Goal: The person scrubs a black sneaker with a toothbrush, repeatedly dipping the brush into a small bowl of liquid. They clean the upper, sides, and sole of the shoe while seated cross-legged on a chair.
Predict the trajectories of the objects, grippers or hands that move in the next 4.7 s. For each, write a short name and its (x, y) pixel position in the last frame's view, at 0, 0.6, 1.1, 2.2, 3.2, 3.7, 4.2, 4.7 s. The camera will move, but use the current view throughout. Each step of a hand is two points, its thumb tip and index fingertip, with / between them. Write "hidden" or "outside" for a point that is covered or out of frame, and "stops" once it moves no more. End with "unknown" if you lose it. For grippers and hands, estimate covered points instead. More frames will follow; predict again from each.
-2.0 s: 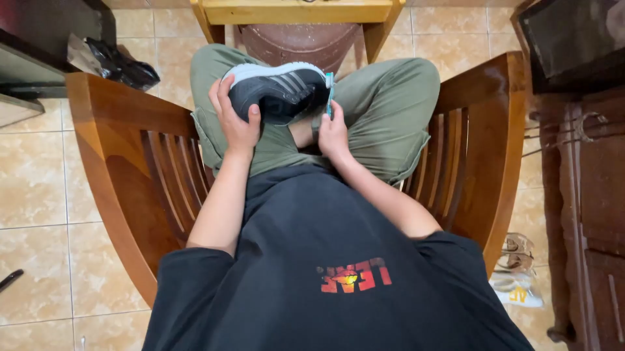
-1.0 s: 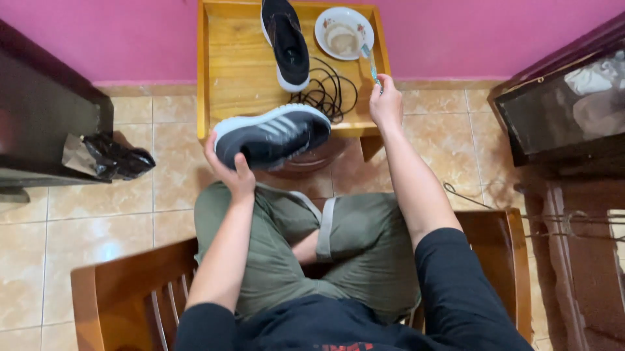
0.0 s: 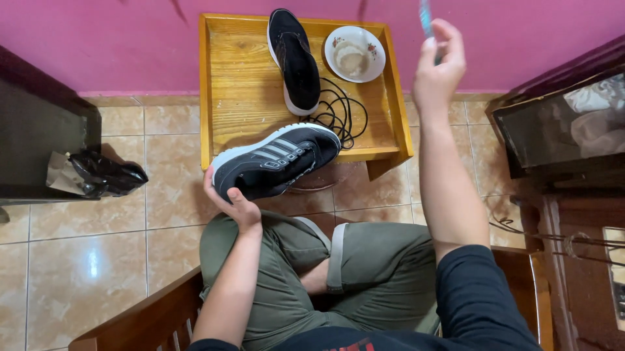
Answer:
black sneaker with gray stripes and white sole: (274, 161) (273, 161) (272, 160) (313, 152) stops
teal toothbrush: (428, 24) (380, 53) (401, 51) (394, 120) (315, 164) (340, 152) (340, 152) (348, 150)
left hand: (230, 193)/(211, 169) (232, 192)/(211, 168) (233, 197)/(204, 168) (289, 189)/(248, 151) (292, 188)/(259, 143) stops
right hand: (429, 40)/(432, 23) (387, 74)/(388, 60) (399, 82)/(406, 65) (376, 126)/(371, 130) (326, 177)/(322, 174) (343, 170)/(343, 168) stops

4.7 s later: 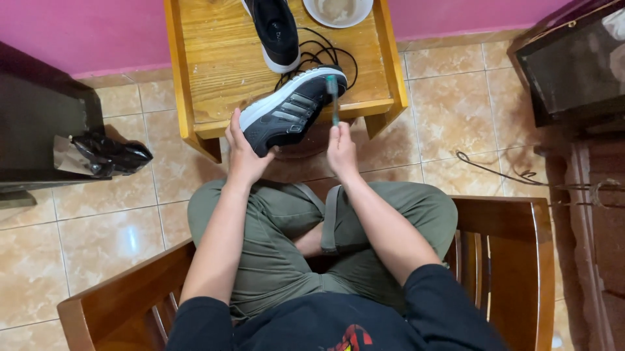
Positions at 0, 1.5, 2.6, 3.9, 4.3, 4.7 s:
teal toothbrush: (335, 107) (339, 106) (318, 119) (324, 124) (309, 128) (328, 115)
right hand: (334, 127)/(330, 128) (348, 126)/(338, 126) (327, 136)/(327, 139) (334, 145)/(330, 135) (324, 147)/(319, 139) (340, 135)/(336, 128)

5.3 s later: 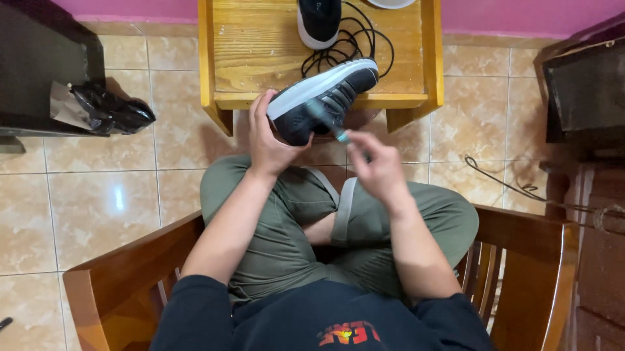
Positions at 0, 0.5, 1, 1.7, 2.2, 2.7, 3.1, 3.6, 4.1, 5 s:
black sneaker with gray stripes and white sole: (320, 99) (319, 99) (320, 99) (315, 96) (320, 99) (320, 100) (322, 102) (323, 102) (320, 97) (308, 87)
teal toothbrush: (333, 127) (325, 136) (335, 129) (346, 114) (335, 122) (329, 126) (343, 123) (315, 139) (313, 143) (351, 96)
left hand: (314, 133)/(269, 90) (313, 132)/(268, 91) (312, 133)/(267, 90) (307, 132)/(260, 89) (314, 132)/(269, 90) (312, 133)/(268, 91) (315, 138)/(274, 93) (315, 142)/(280, 96) (311, 134)/(270, 92) (289, 130)/(247, 88)
right hand: (349, 148)/(343, 139) (345, 157)/(339, 146) (350, 149)/(345, 140) (361, 139)/(355, 127) (355, 145)/(349, 135) (346, 148)/(339, 138) (362, 143)/(356, 132) (340, 154)/(333, 144) (339, 158)/(327, 148) (359, 118)/(358, 107)

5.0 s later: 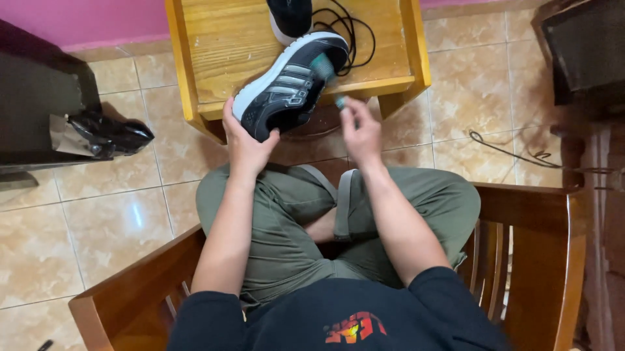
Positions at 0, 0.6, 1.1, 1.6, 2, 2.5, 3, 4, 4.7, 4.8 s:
black sneaker with gray stripes and white sole: (290, 86) (293, 88) (290, 82) (292, 85) (294, 92) (294, 92) (297, 92) (295, 96) (283, 109) (282, 110)
teal toothbrush: (334, 89) (328, 86) (347, 76) (356, 77) (321, 86) (347, 77) (358, 75) (296, 127) (319, 112) (304, 123)
left hand: (278, 132)/(230, 97) (281, 136)/(234, 99) (277, 127)/(229, 97) (281, 131)/(232, 97) (285, 143)/(237, 104) (286, 141)/(238, 104) (287, 144)/(241, 106) (286, 142)/(244, 103) (289, 140)/(235, 103) (286, 141)/(232, 105)
right hand: (346, 110)/(343, 100) (338, 106)/(336, 95) (349, 98)/(350, 86) (357, 97)/(358, 87) (331, 106)/(329, 96) (353, 95)/(352, 88) (362, 95)/(359, 88) (317, 142)/(309, 132) (335, 126)/(326, 116) (321, 142)/(312, 131)

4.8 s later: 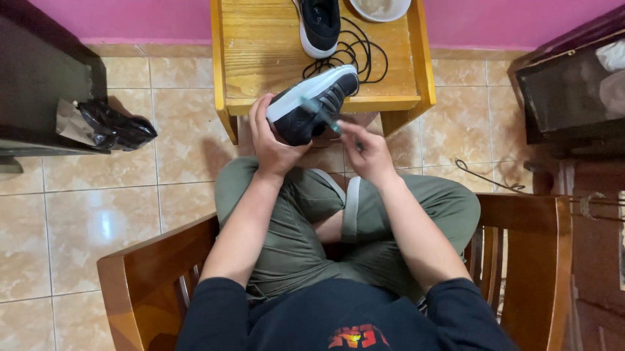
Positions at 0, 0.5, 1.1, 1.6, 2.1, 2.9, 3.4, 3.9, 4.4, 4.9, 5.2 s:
black sneaker with gray stripes and white sole: (311, 104) (310, 106) (313, 107) (311, 106) (309, 104) (307, 99) (300, 94) (297, 95) (300, 95) (301, 92) (306, 93)
teal toothbrush: (328, 119) (348, 105) (304, 118) (337, 102) (344, 110) (344, 106) (326, 119) (322, 120) (352, 90) (307, 107) (327, 101)
left hand: (310, 135)/(268, 94) (310, 134)/(266, 96) (318, 134)/(273, 98) (316, 136)/(270, 99) (310, 132)/(264, 98) (302, 127)/(253, 96) (293, 120)/(243, 92) (287, 119)/(236, 96) (290, 122)/(240, 97) (286, 119)/(239, 92) (290, 122)/(243, 88)
right hand: (341, 138)/(336, 126) (361, 117)/(356, 108) (329, 121)/(320, 113) (355, 109)/(348, 102) (357, 123)/(353, 114) (360, 121)/(356, 118) (348, 137)/(338, 122) (331, 137)/(329, 126) (356, 111)/(357, 101) (317, 125)/(316, 113) (333, 118)/(333, 108)

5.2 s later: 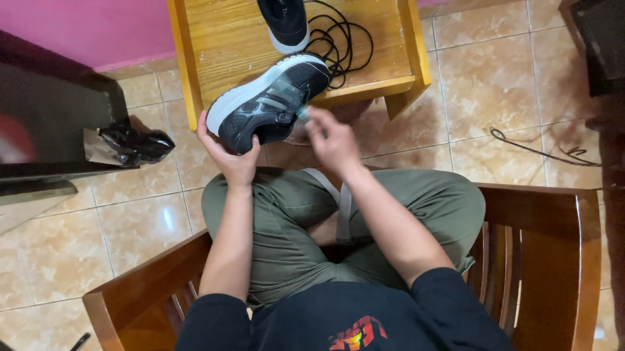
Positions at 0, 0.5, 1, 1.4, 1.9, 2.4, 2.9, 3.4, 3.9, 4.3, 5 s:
black sneaker with gray stripes and white sole: (269, 102) (268, 104) (270, 107) (274, 109) (273, 106) (272, 106) (268, 106) (268, 106) (283, 117) (302, 102) (320, 81)
teal toothbrush: (296, 105) (332, 86) (326, 88) (317, 99) (288, 126) (288, 124) (289, 123) (300, 116) (360, 74) (379, 68) (352, 89)
left hand: (258, 134)/(199, 111) (259, 139)/(200, 113) (264, 141)/(206, 113) (269, 141)/(213, 114) (265, 138)/(210, 112) (267, 139)/(208, 112) (273, 138)/(205, 111) (273, 136)/(205, 111) (272, 152)/(241, 112) (267, 101)/(306, 80) (325, 99)/(309, 26)
right hand: (305, 122)/(304, 111) (338, 108)/(336, 98) (334, 110)/(333, 98) (332, 118)/(326, 107) (303, 142)/(298, 133) (304, 141)/(299, 131) (304, 141)/(298, 132) (315, 132)/(309, 122) (358, 101)/(351, 107) (363, 98)/(358, 97) (370, 116)/(366, 97)

